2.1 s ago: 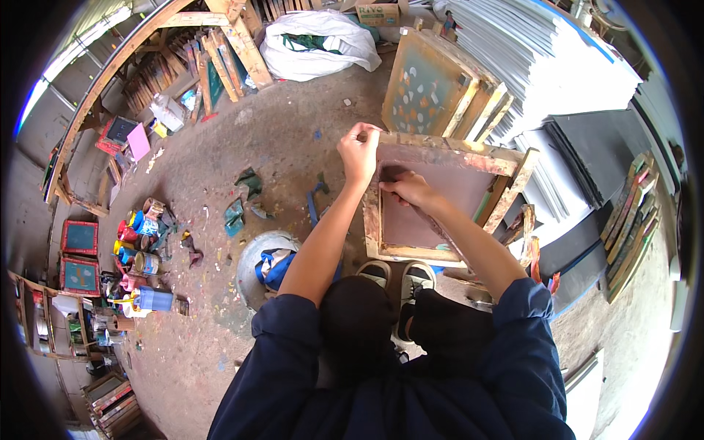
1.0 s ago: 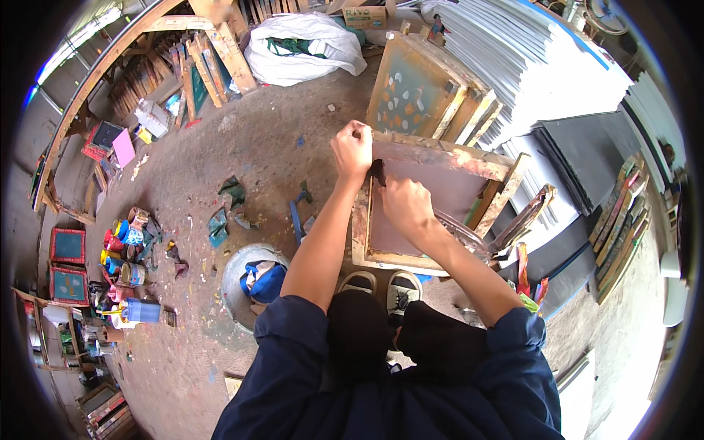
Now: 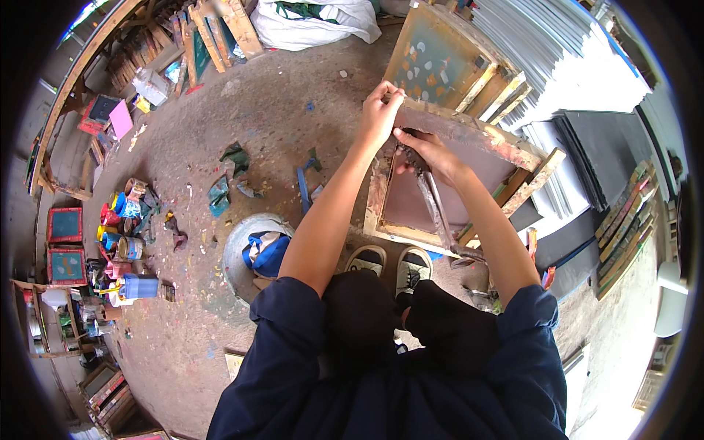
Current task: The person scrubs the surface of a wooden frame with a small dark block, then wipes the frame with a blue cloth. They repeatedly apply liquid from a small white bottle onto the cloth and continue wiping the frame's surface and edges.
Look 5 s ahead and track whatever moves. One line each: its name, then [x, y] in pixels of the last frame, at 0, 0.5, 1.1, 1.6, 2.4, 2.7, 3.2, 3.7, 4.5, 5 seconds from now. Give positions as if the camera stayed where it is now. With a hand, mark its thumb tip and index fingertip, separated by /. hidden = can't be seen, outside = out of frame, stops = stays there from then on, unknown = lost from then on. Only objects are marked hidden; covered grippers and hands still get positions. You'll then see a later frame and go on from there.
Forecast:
wooden screen frame with mauve mesh: [451, 181] [450, 180] [453, 182] [453, 181] [453, 180] [448, 181] [454, 183] [458, 185] [461, 193] [464, 194]
dark wad with trailing brown tape strip: [409, 146] [406, 131] [411, 136] [407, 137] [414, 132] [409, 134] [413, 147] [402, 150] [410, 156] [413, 159]
left hand: [402, 91]/[398, 99] [397, 87]/[395, 95] [403, 88]/[402, 96] [405, 88]/[402, 91] [402, 120]/[404, 117] [399, 123]/[402, 120] [406, 112]/[396, 92] [387, 113]/[388, 101] [386, 124]/[393, 109] [394, 124]/[396, 104]
right hand: [393, 130]/[396, 137] [393, 126]/[406, 132] [401, 140]/[407, 142] [415, 157]/[423, 137] [431, 153]/[431, 146] [423, 154]/[422, 137] [406, 153]/[428, 147] [389, 153]/[394, 152] [400, 154]/[404, 162] [401, 157]/[406, 166]

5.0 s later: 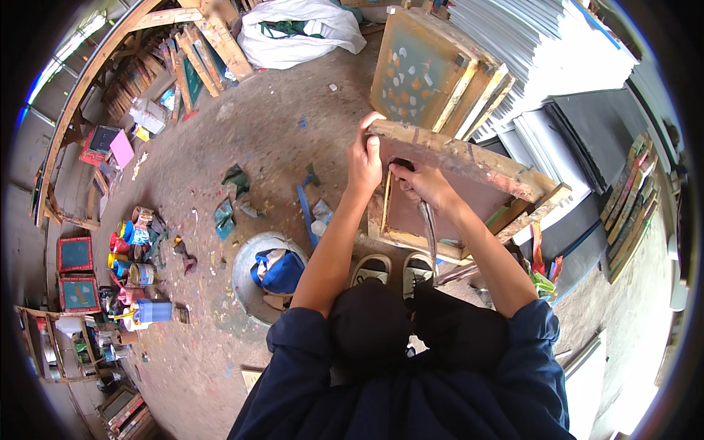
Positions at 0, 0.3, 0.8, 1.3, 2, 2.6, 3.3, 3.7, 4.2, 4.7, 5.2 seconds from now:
wooden screen frame with mauve mesh: [454, 195] [452, 184] [436, 174] stops
dark wad with trailing brown tape strip: [403, 166] [404, 151] [395, 136] [391, 128] [390, 133] [389, 136] [396, 134] [391, 131] [386, 125] stops
left hand: [377, 135]/[379, 114] [380, 113]/[381, 104] [385, 106]/[376, 98] [385, 101]/[373, 96] [383, 104]/[371, 98] [382, 103]/[369, 97] [385, 106]/[373, 102] [384, 102]/[374, 97] [383, 100]/[370, 93] [384, 105]/[367, 99] [382, 108]/[369, 99]
right hand: [391, 165]/[397, 174] [390, 155]/[395, 152] [374, 131]/[384, 139] [373, 126]/[393, 130] [384, 138]/[389, 143] [393, 143]/[399, 132] [379, 126]/[393, 130] [377, 122]/[388, 133] [377, 126]/[391, 127] [381, 137]/[386, 139] [382, 139]/[393, 135]

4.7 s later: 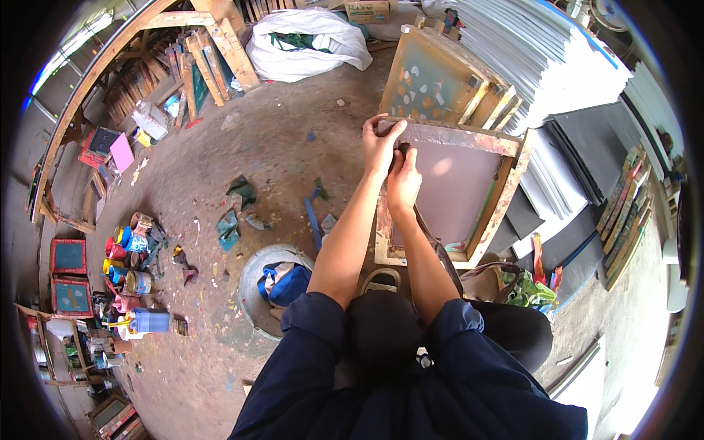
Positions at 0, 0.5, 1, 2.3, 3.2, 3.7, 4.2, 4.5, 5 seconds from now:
dark wad with trailing brown tape strip: [404, 150] [402, 147] [403, 146] [408, 151] [406, 154] [413, 147] [416, 150] [419, 160] [443, 197]
left hand: [401, 123]/[384, 115] [400, 125]/[387, 116] [395, 122]/[387, 115] [401, 125]/[395, 117] [402, 124]/[398, 118] [404, 123]/[399, 116] [409, 123]/[405, 118] [409, 122]/[404, 117] [400, 118]/[395, 114]
right hand: [399, 153]/[403, 156] [399, 155]/[408, 152] [407, 160]/[415, 153] [404, 161]/[417, 159] [410, 172]/[416, 161] [418, 162]/[423, 159] [419, 163]/[425, 159] [415, 171]/[423, 169] [433, 205]/[444, 199]

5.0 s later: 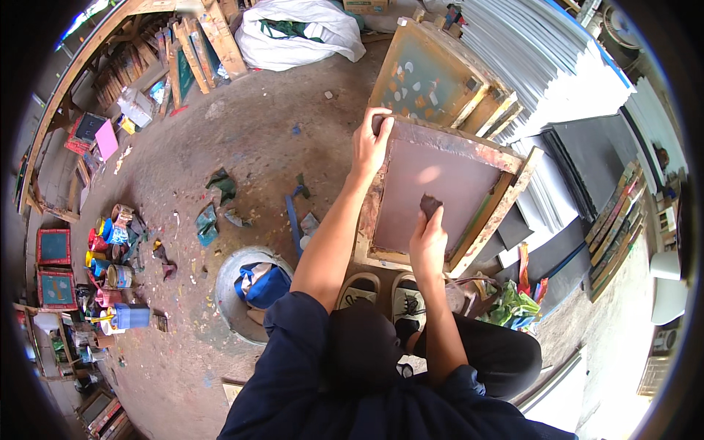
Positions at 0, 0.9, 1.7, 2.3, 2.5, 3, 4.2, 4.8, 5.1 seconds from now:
wooden screen frame with mauve mesh: [435, 197] [433, 194] [432, 192] [422, 188] [431, 191] stops
dark wad with trailing brown tape strip: [430, 206] [498, 126] [673, 249] [607, 299] [528, 297] [523, 301] [580, 290] [557, 277] hidden
bundle of colorful tape scraps: [513, 305] [513, 305] [513, 305] [513, 305] [513, 305] [513, 305] [545, 307] [549, 304] [551, 303]
left hand: [390, 118]/[385, 113] [389, 168]/[375, 144] [381, 207]/[381, 179] [356, 236]/[373, 221] [403, 259]/[419, 252] [486, 288]/[494, 282] [540, 313]/[559, 274] [532, 286]/[538, 264] [484, 288]/[495, 271]
right hand: [419, 215]/[431, 208] [494, 141]/[493, 128] [671, 264]/[676, 251] [605, 299]/[612, 292] [550, 306]/[555, 294] [493, 327]/[496, 308] [554, 320]/[559, 317] [576, 329]/[574, 328] [557, 307]/[554, 301]

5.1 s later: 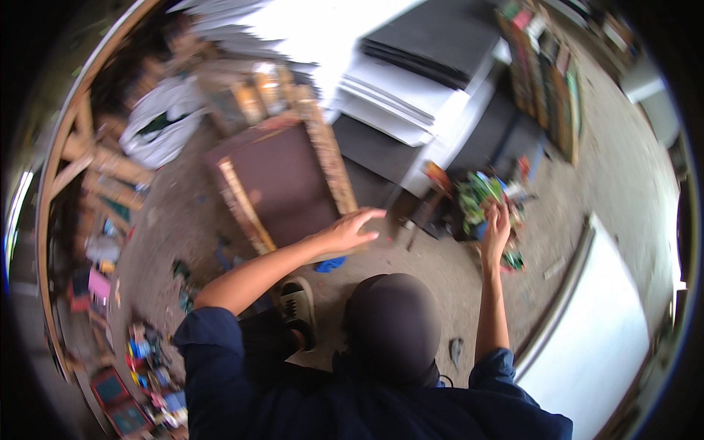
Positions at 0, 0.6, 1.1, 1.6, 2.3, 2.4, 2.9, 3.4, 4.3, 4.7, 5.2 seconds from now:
wooden screen frame with mauve mesh: [282, 185] [282, 185] [297, 181] [239, 189] [141, 153] [144, 157] [165, 150] [276, 194] [274, 175] stops
blue cloth: [329, 264] [329, 264] [329, 264] [329, 264] [329, 264] [329, 264] [329, 264] [329, 264] [329, 264] [311, 248] [315, 207]
left hand: [377, 236]/[384, 212] [252, 277]/[241, 266] [278, 217]/[258, 212] [218, 213]/[207, 220] [122, 212]/[102, 228] [126, 211]/[108, 228] [141, 206]/[127, 213] [247, 230]/[238, 221] [261, 236]/[237, 231] [258, 265]/[244, 259] [269, 264]/[262, 244]
right hand: [493, 204]/[489, 197] [359, 171]/[364, 158] [345, 170]/[363, 146] [284, 139]/[307, 97] [191, 97]/[241, 24] [189, 99]/[234, 26] [216, 91]/[248, 51] [322, 173]/[336, 162] [342, 228]/[334, 213] [328, 242]/[321, 229] [323, 194]/[315, 184]

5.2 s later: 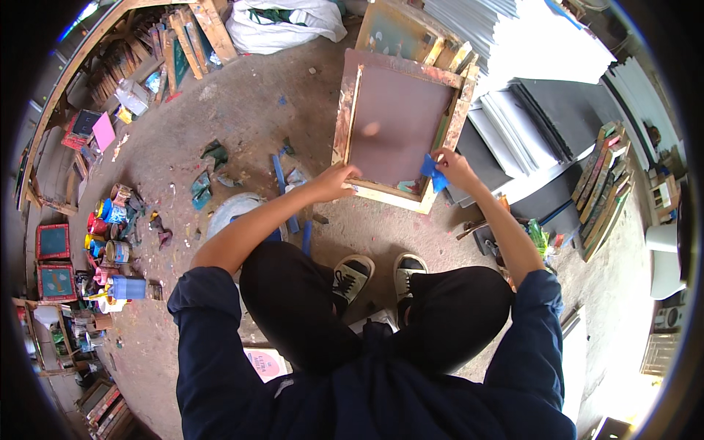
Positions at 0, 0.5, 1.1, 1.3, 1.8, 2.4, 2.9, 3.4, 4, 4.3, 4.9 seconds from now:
blue cloth: [433, 172] [384, 163] [359, 166] [382, 165] [383, 155] [334, 168] [353, 159] [349, 187] [382, 131] [397, 125] [383, 156]
small white bottle: [291, 194] [291, 194] [291, 194] [291, 194] [291, 194] [291, 194] [291, 194] [291, 194] [353, 145] [381, 132] [375, 144]
left hand: [356, 194]/[359, 173] [382, 154]/[366, 153] [363, 173]/[352, 166] [376, 184]/[368, 177] [362, 146]/[358, 144] [323, 141]/[324, 145] [352, 173]/[347, 168] [308, 204]/[283, 204] [359, 155]/[349, 143] [387, 144]/[368, 126] [377, 156]/[364, 142]
right hand: [437, 166]/[434, 155] [417, 134]/[422, 111] [381, 147]/[381, 142] [393, 145]/[398, 129] [415, 151]/[416, 127] [351, 157]/[347, 153] [367, 159]/[366, 156] [362, 189]/[364, 175] [392, 120]/[392, 121] [402, 108]/[402, 111] [393, 136]/[390, 136]

